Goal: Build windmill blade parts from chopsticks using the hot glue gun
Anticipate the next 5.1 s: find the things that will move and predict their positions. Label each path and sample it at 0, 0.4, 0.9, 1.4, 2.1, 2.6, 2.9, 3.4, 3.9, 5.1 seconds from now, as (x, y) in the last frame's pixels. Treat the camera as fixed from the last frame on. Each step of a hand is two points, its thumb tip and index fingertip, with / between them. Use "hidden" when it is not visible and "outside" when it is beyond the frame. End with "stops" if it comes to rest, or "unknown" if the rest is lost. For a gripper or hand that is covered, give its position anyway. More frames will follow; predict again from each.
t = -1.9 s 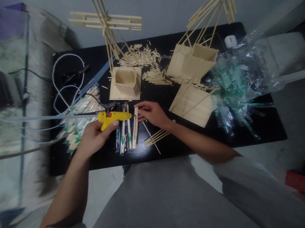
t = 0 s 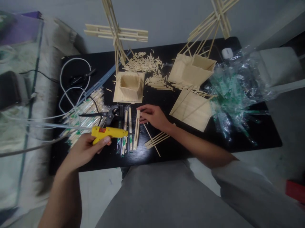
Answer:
yellow hot glue gun: (108, 133) (112, 140) (113, 140) (112, 140) (112, 141) (114, 141) (113, 142) (113, 142) (105, 134) (110, 125)
left hand: (112, 139)/(108, 146) (114, 145)/(105, 155) (114, 145)/(104, 155) (113, 145)/(105, 154) (114, 146)/(107, 154) (116, 146)/(110, 153) (115, 147)/(111, 154) (115, 146)/(112, 153) (114, 138)/(115, 142) (120, 127)/(119, 128)
right hand: (137, 114)/(136, 110) (138, 114)/(136, 110) (138, 114)/(136, 110) (138, 114)/(136, 110) (138, 114)/(136, 110) (137, 114)/(136, 110) (138, 114)/(136, 110) (137, 114)/(136, 110) (137, 114)/(136, 110) (148, 115)/(154, 115)

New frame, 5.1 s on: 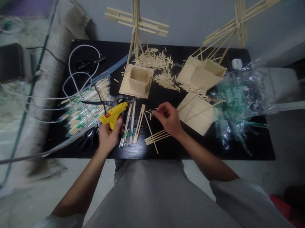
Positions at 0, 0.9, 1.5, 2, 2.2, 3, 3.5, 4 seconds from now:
right hand: (153, 111)/(158, 112) (149, 120)/(162, 126) (150, 118)/(162, 123) (150, 118)/(160, 124) (149, 118)/(159, 123) (147, 120)/(153, 121) (146, 120)/(150, 121) (146, 119)/(150, 121)

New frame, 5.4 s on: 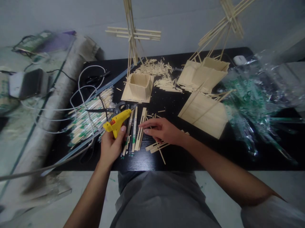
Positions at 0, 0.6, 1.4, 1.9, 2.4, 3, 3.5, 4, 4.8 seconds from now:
yellow hot glue gun: (116, 122) (116, 122) (115, 122) (114, 121) (114, 121) (116, 121) (111, 129) (111, 131) (111, 132)
double-layer chopstick blade frame: (141, 129) (145, 136) (144, 130) (143, 131) (147, 133) (152, 133) (149, 129) stops
left hand: (125, 126)/(124, 129) (125, 126)/(124, 126) (124, 126)/(123, 127) (123, 126)/(122, 127) (123, 126)/(122, 127) (124, 126)/(124, 126) (119, 130)/(121, 134) (118, 134)/(118, 139) (118, 134)/(117, 140)
right hand: (143, 132)/(138, 129) (146, 129)/(142, 126) (145, 128)/(150, 123) (145, 130)/(143, 128) (149, 128)/(145, 128) (149, 126)/(152, 130) (149, 124)/(150, 125) (148, 125)/(148, 127) (147, 125)/(148, 129)

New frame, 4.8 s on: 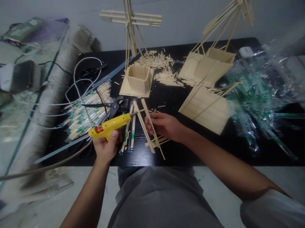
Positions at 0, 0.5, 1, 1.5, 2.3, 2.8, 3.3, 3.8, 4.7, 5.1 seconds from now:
yellow hot glue gun: (109, 127) (110, 128) (110, 128) (116, 132) (121, 134) stops
double-layer chopstick blade frame: (147, 125) (147, 126) (148, 125) (152, 120) (154, 115) stops
left hand: (116, 129)/(116, 136) (118, 131)/(118, 132) (117, 130)/(118, 132) (122, 137)/(120, 136) (124, 140)/(122, 136) (125, 140)/(121, 135) (125, 140)/(122, 134) (124, 143)/(119, 139) (126, 142)/(123, 137) (126, 143)/(123, 140)
right hand: (147, 120)/(147, 124) (146, 120)/(148, 125) (147, 120)/(148, 123) (151, 113)/(152, 115) (153, 109)/(154, 111) stops

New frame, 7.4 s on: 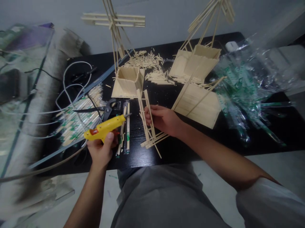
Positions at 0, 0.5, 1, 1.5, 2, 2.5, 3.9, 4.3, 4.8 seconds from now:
yellow hot glue gun: (104, 129) (95, 112) (98, 110) stops
double-layer chopstick blade frame: (146, 116) (143, 120) (142, 120) (140, 123) (138, 128) (135, 130) (137, 136) stops
joined chopstick pair: (154, 138) (154, 138) (154, 138) (154, 138) (154, 138) (154, 138) (148, 134) (132, 140) (110, 142)
joined chopstick pair: (158, 141) (158, 141) (158, 141) (158, 141) (158, 141) (158, 141) (158, 141) (158, 141) (165, 138)
left hand: (113, 131)/(113, 134) (105, 115)/(103, 122) (102, 113)/(96, 125) (124, 123)/(124, 124) (138, 130)/(136, 132) (135, 130)/(134, 131) (127, 131)/(128, 132) (115, 137)/(116, 140) (87, 141)/(88, 146)
right hand: (146, 110)/(146, 113) (144, 113)/(143, 115) (142, 114)/(142, 117) (140, 118)/(141, 120) (139, 124)/(139, 127) (140, 122)/(141, 120) (154, 132)/(155, 135) (145, 140)/(143, 139) (164, 140)/(159, 137)

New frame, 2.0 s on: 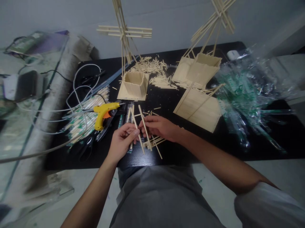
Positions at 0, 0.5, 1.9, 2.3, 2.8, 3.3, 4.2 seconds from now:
double-layer chopstick blade frame: (141, 129) (138, 130) (140, 136) stops
joined chopstick pair: (155, 139) (155, 139) (150, 135) (135, 140) (113, 141) (135, 134) (143, 135)
joined chopstick pair: (159, 142) (159, 142) (159, 142) (159, 142) (166, 139) (177, 128) (174, 126)
single wooden chopstick: (153, 139) (153, 139) (153, 139) (153, 139) (153, 139) (153, 139) (152, 125)
left hand: (141, 130)/(138, 132) (139, 130)/(137, 131) (131, 131)/(131, 132) (120, 135)/(120, 139) (93, 139)/(93, 144) (120, 135)/(119, 136) (125, 135)/(127, 136)
right hand: (142, 125)/(142, 127) (143, 123)/(144, 121) (156, 133)/(157, 135) (147, 140)/(146, 139) (165, 142)/(160, 138) (175, 128)/(172, 126) (165, 133)/(159, 128)

